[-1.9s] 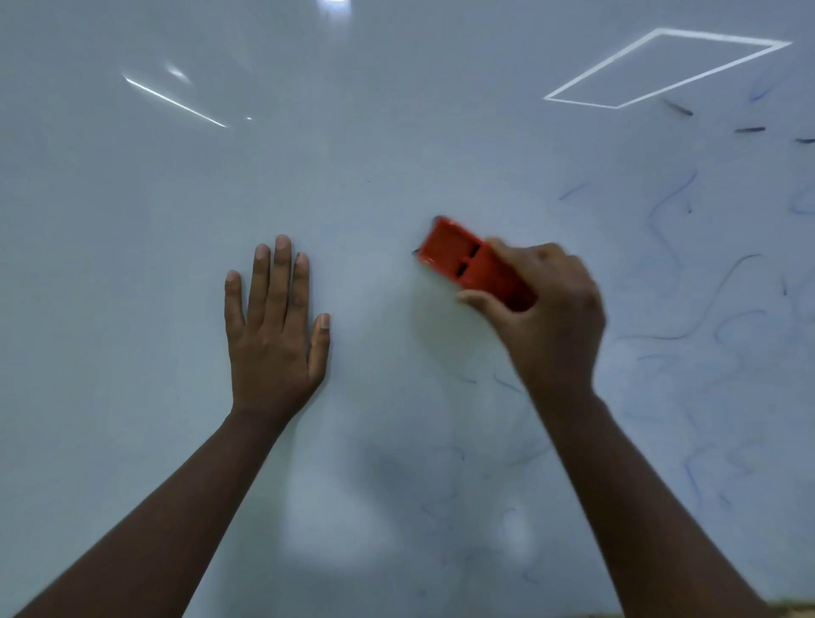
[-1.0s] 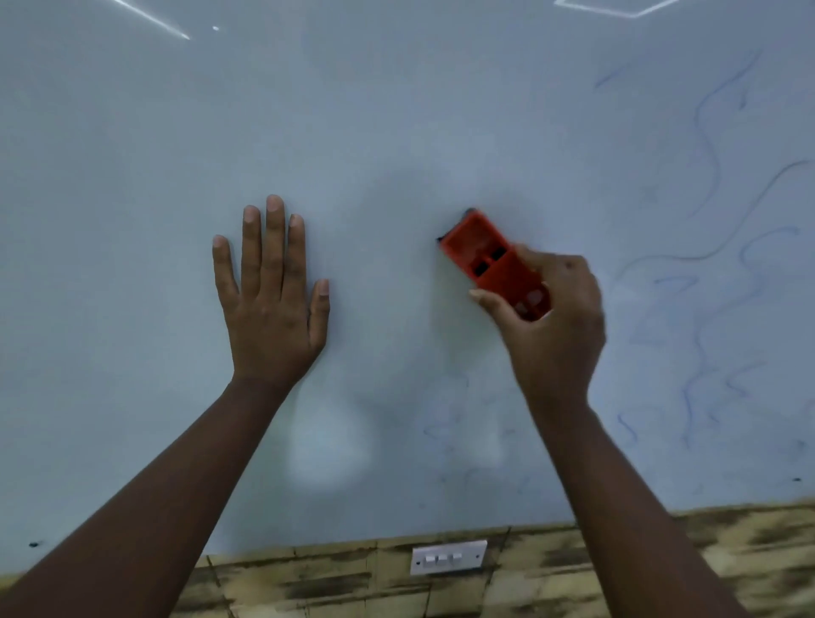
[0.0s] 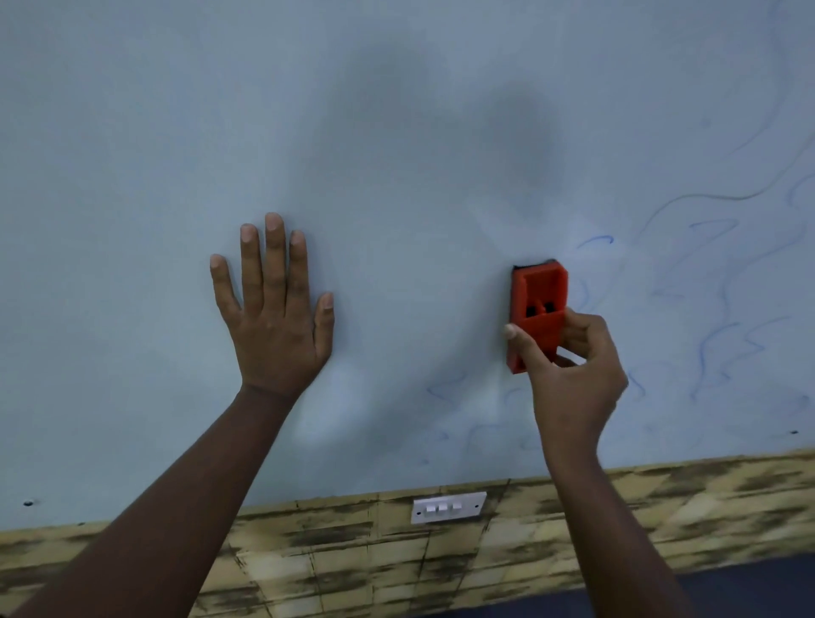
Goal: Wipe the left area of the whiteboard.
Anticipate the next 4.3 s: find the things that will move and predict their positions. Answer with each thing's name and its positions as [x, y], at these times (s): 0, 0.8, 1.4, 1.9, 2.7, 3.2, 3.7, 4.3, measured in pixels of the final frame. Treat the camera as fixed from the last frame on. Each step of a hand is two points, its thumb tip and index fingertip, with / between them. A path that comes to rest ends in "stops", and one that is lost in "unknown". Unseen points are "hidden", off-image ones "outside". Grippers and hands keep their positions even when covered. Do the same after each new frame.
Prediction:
red whiteboard eraser: [537, 316] [478, 378] [451, 406] [411, 491] [459, 394] [482, 440] [507, 472] [566, 439]
left hand: [318, 287]/[275, 231] [328, 326]/[293, 280] [335, 346]/[303, 302] [338, 352]/[311, 309] [341, 371]/[329, 334] [409, 346]/[433, 310] [446, 348]/[446, 306] [450, 356]/[452, 314]
right hand: [517, 323]/[561, 316] [457, 387]/[489, 392] [437, 412]/[458, 427] [413, 486]/[411, 490] [471, 383]/[459, 407] [491, 433]/[482, 448] [513, 467]/[505, 476] [566, 439]/[571, 437]

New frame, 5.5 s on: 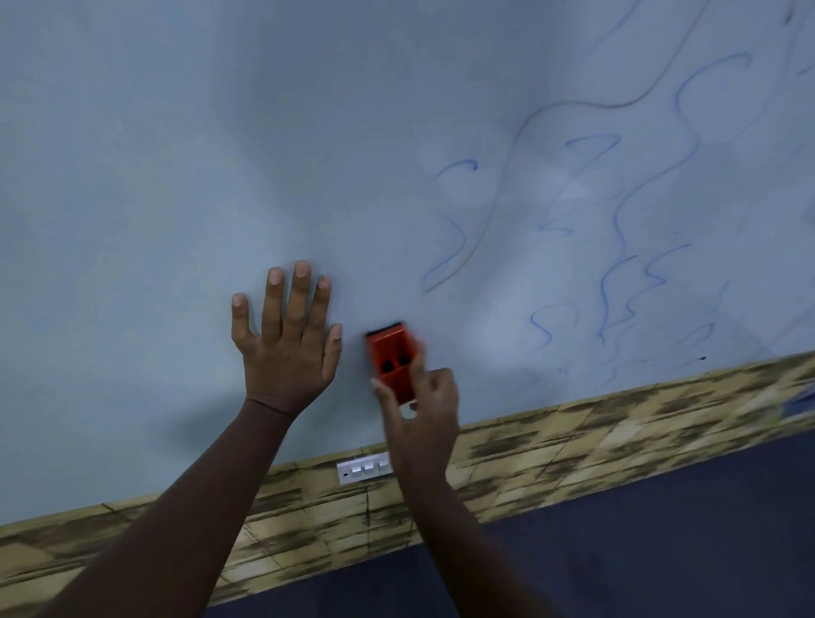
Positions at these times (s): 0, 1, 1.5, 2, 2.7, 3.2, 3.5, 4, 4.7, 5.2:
red whiteboard eraser: [396, 364] [411, 313] [504, 239] [436, 219] [388, 210] [562, 171] [594, 88] outside outside outside
left hand: [329, 322]/[310, 276] [330, 326]/[311, 281] [332, 327]/[313, 283] [330, 329]/[313, 285] [272, 220]/[251, 155] [236, 106]/outside [240, 110]/outside [243, 118]/outside outside outside
right hand: [377, 378]/[423, 339] [394, 333]/[436, 274] [464, 255]/[524, 210] [413, 240]/[476, 171] [358, 224]/[421, 145] [559, 155]/[615, 133] [572, 68]/[645, 35] [337, 6]/outside outside outside

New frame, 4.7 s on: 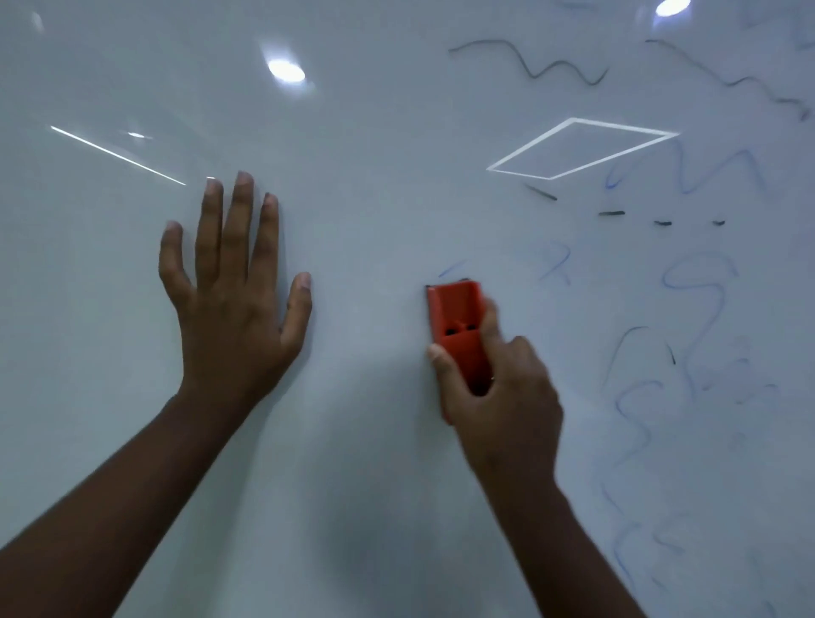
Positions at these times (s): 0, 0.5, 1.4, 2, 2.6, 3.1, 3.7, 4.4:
red whiteboard eraser: [462, 339] [509, 303] [421, 199] [581, 138] [406, 57] outside outside outside
left hand: [291, 274]/[253, 202] [290, 274]/[254, 202] [292, 187]/[266, 130] [300, 122]/[261, 28] [308, 125]/[263, 33] outside outside outside
right hand: [434, 344]/[486, 292] [490, 299]/[545, 258] [403, 201]/[458, 144] [560, 95]/[610, 69] [381, 34]/outside outside outside outside

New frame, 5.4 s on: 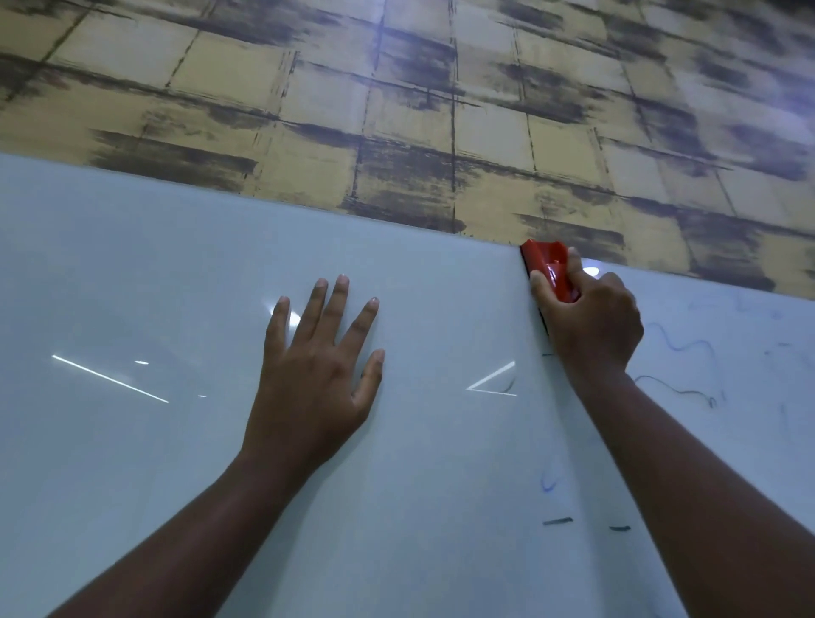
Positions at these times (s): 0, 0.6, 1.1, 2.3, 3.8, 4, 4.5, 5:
red whiteboard eraser: [550, 279] [422, 357] [503, 356] [600, 415] outside outside outside outside
left hand: [370, 351]/[361, 296] [370, 362]/[357, 304] [363, 398]/[346, 330] [401, 568]/[363, 487] outside/[377, 602] outside outside outside
right hand: [543, 273]/[581, 247] [417, 365]/[452, 310] [501, 363]/[531, 317] [601, 421]/[627, 376] outside outside/[618, 571] outside outside

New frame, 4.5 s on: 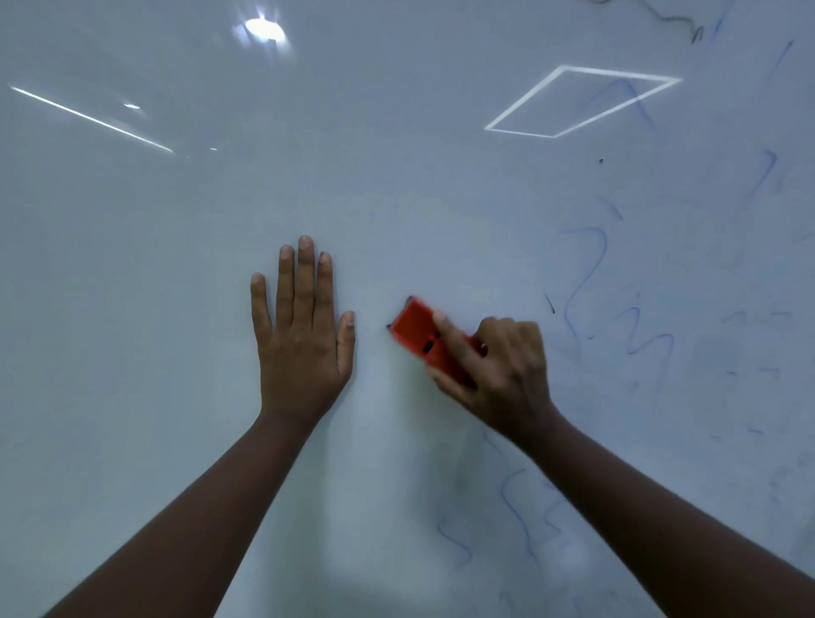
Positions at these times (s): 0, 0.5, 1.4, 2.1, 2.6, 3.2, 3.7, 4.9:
red whiteboard eraser: [436, 343] [527, 314] [545, 318] [492, 376] [437, 441] [537, 442] [412, 523] [479, 600]
left hand: [338, 307]/[310, 254] [337, 341]/[311, 292] [340, 382]/[316, 335] [341, 405]/[318, 358] [343, 417]/[320, 373] [343, 440]/[322, 397] [345, 454]/[322, 411] [353, 499]/[330, 460]
right hand: [435, 353]/[450, 306] [527, 336]/[559, 290] [528, 334]/[575, 291] [490, 393]/[529, 352] [430, 463]/[458, 417] [520, 458]/[563, 426] [404, 543]/[439, 512] [478, 595]/outside

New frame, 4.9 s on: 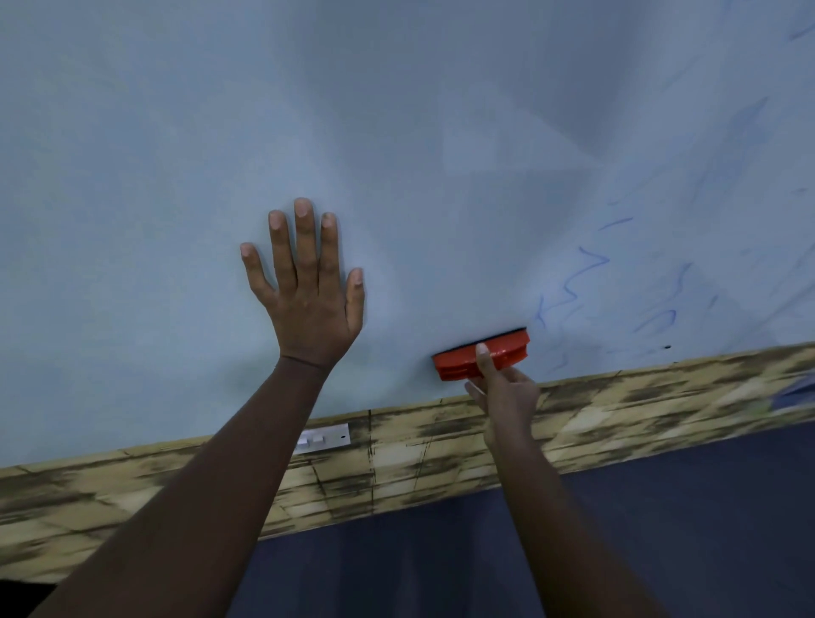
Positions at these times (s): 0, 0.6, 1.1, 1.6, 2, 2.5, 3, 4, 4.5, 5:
red whiteboard eraser: [481, 354] [448, 392] [443, 320] [411, 370] [503, 352] [559, 376] [585, 322] [611, 269] [655, 239] [608, 215]
left hand: [348, 265]/[311, 212] [357, 292]/[329, 244] [259, 345]/[265, 305] [271, 377]/[271, 333] [401, 330]/[410, 288] [472, 288]/[481, 242] [477, 292]/[487, 248] [491, 200]/[505, 132] [492, 208]/[504, 142] [494, 211]/[507, 143]
right hand: [481, 351]/[485, 369] [452, 386]/[449, 399] [430, 319]/[454, 317] [396, 383]/[421, 370] [511, 351]/[512, 354] [562, 376]/[560, 380] [565, 333]/[588, 322] [579, 291]/[616, 256] [645, 249]/[676, 219] [585, 240]/[623, 191]

